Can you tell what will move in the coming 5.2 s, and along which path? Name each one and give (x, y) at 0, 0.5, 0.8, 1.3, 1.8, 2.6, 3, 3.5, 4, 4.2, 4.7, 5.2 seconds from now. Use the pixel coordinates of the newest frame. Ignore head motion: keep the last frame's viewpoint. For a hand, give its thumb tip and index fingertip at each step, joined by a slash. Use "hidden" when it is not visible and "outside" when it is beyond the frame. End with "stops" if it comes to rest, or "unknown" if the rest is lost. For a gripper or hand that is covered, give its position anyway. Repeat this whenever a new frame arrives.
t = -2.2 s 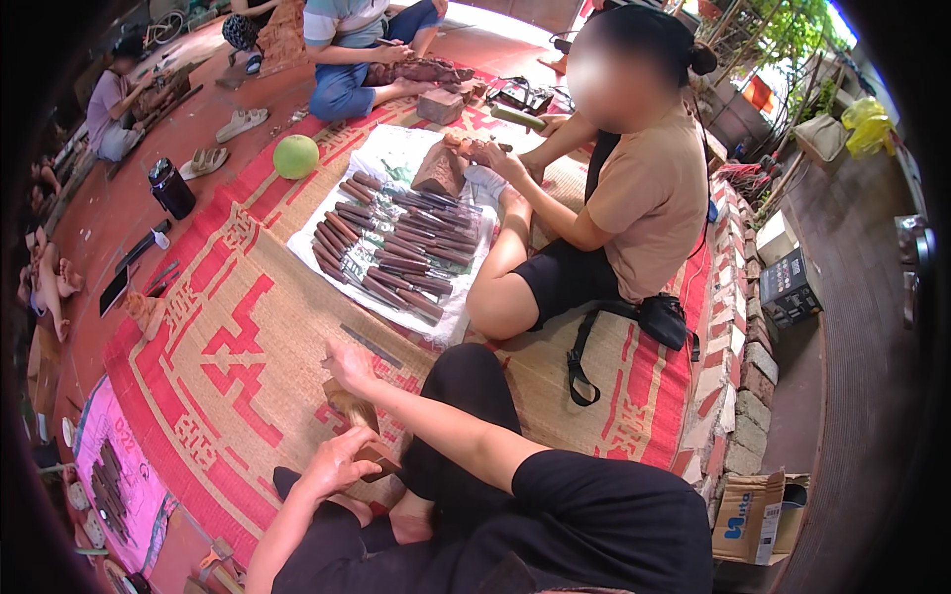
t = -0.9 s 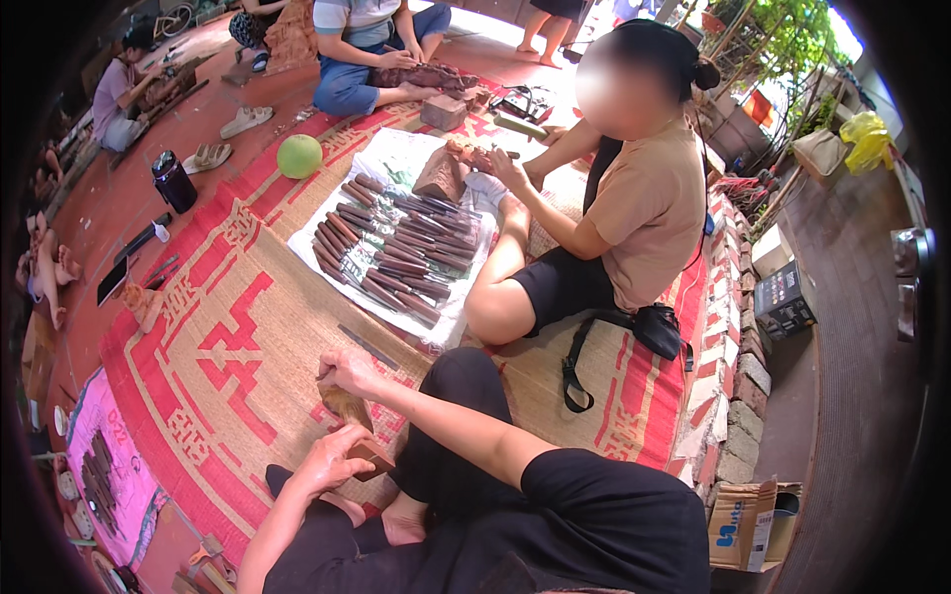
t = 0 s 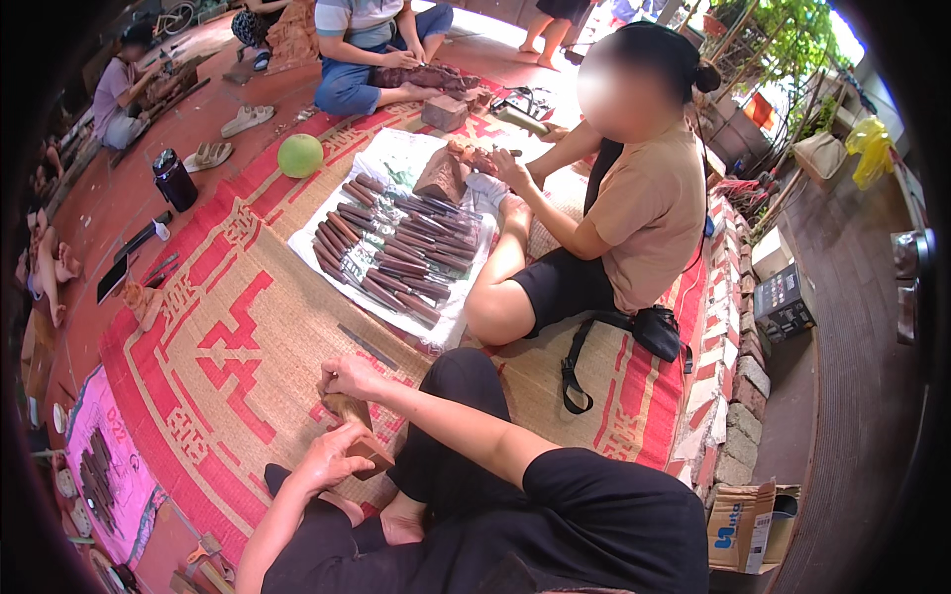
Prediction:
small metal scraper blade: (322, 392) (321, 390) (323, 370) (322, 368) (322, 374) (322, 385) (321, 369) (324, 365) (323, 367) (323, 367) hidden hidden
right hand: (328, 391)/(329, 383) (325, 391)/(332, 381) (324, 373)/(333, 367) (321, 368)/(330, 360) (321, 391)/(326, 379) (325, 390)/(332, 379) (321, 371)/(330, 361) (321, 370)/(328, 360) (316, 383)/(320, 373) (324, 366)/(329, 354) (318, 377)/(325, 366) (316, 382)/(326, 373)

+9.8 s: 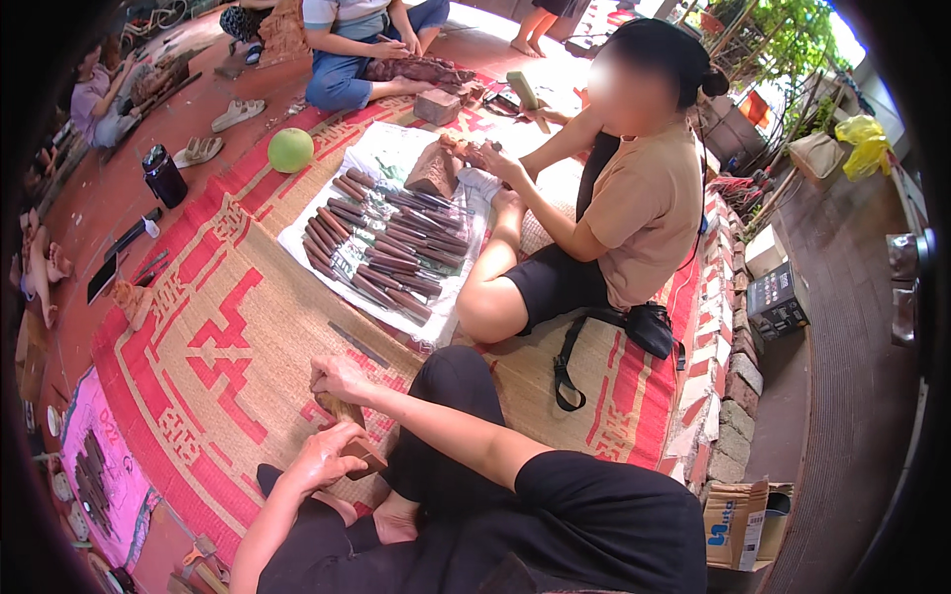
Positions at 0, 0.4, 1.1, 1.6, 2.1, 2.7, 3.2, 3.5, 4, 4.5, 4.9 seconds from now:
small metal scraper blade: (315, 388) (315, 382) (314, 383) (319, 380) (324, 378) (332, 359) (334, 357) (327, 375) stops
right hand: (313, 383)/(320, 378) (312, 381)/(321, 373) (313, 377)/(322, 370) (319, 382)/(329, 374) (323, 379)/(332, 372) (327, 363)/(336, 361) (332, 361)/(342, 361) (327, 378)/(333, 374) stops

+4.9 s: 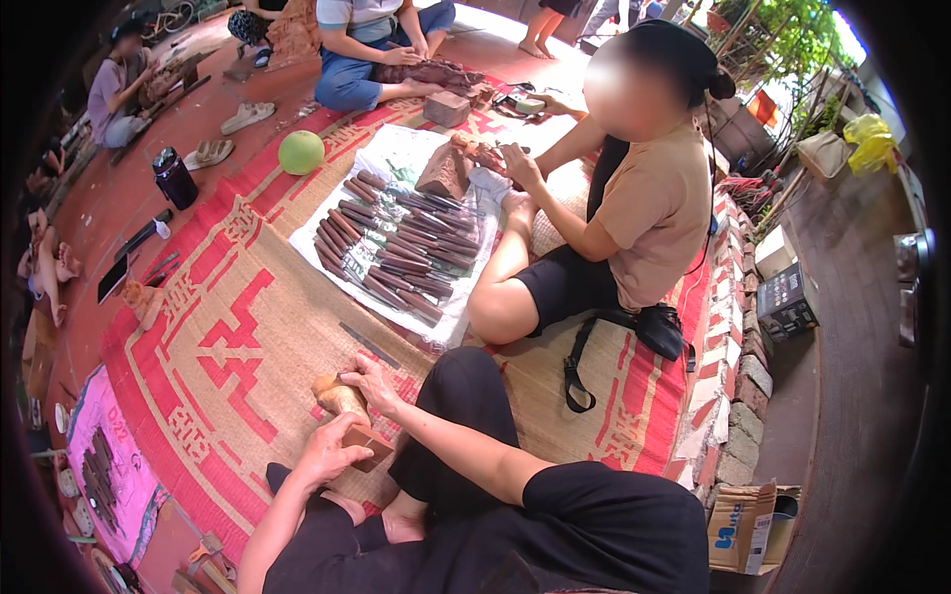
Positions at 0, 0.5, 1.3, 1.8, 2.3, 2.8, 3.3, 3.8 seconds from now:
small metal scraper blade: (345, 373) (347, 373) (335, 376) (335, 375) (336, 367) (336, 360) (330, 363) (328, 362)
right hand: (343, 376)/(349, 374) (348, 375)/(355, 376) (338, 375)/(343, 375) (337, 373)/(345, 370) (337, 368)/(346, 365) (335, 363)/(344, 361) (331, 367)/(339, 363) (325, 366)/(334, 363)

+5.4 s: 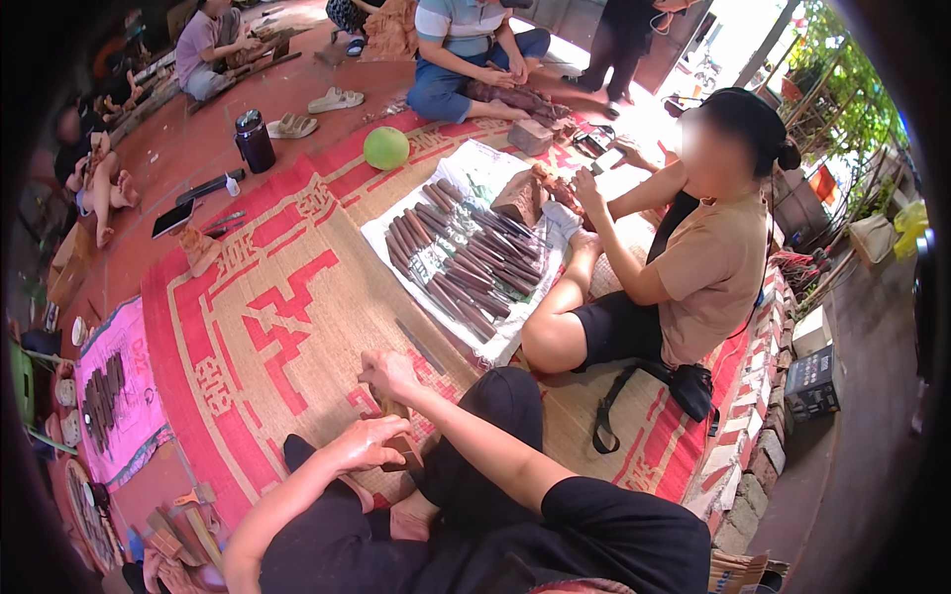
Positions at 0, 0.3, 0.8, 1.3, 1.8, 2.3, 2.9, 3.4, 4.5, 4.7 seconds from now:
small metal scraper blade: (363, 377) (374, 358) (371, 361) (372, 364) (368, 368) (369, 371) (368, 374) (367, 372) (373, 352) (367, 376)
right hand: (362, 371)/(373, 363) (371, 357)/(384, 354) (368, 361)/(381, 357) (371, 363)/(382, 358) (368, 365)/(380, 360) (369, 370)/(379, 365) (367, 371)/(379, 365) (369, 370)/(381, 365) (372, 353)/(383, 350) (366, 376)/(378, 371)

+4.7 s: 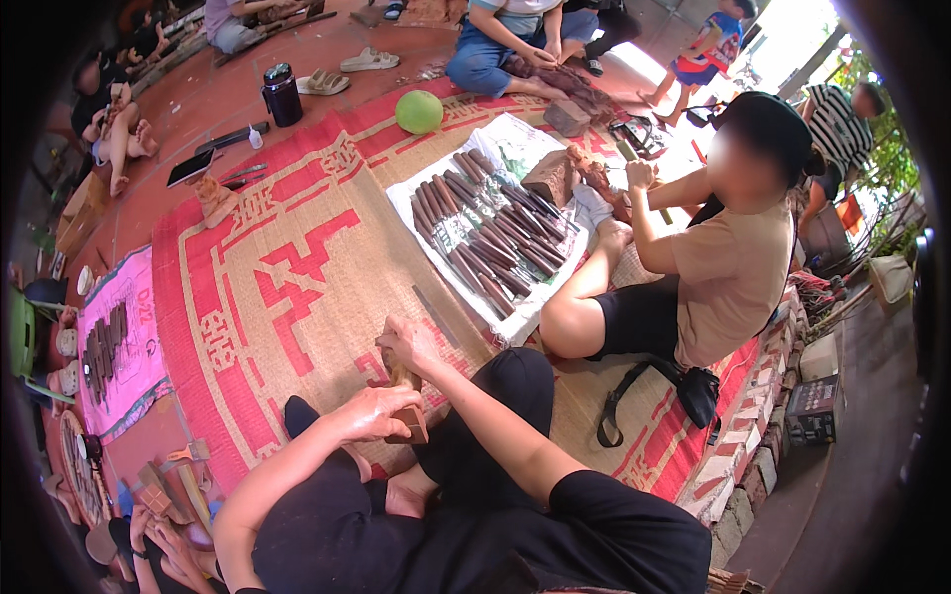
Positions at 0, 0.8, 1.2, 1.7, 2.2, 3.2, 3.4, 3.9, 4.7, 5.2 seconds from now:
small metal scraper blade: (379, 342) (381, 335) (387, 329) (385, 341) (384, 341) (386, 341) (396, 318) (399, 315) (383, 335) (391, 320)
right hand: (378, 341)/(390, 337) (383, 334)/(392, 331) (387, 326)/(398, 321) (389, 344)/(390, 337) (385, 342)/(392, 336) (387, 341)/(398, 337) (396, 322)/(405, 320) (397, 316)/(408, 315) (386, 335)/(396, 330) (389, 321)/(401, 321)

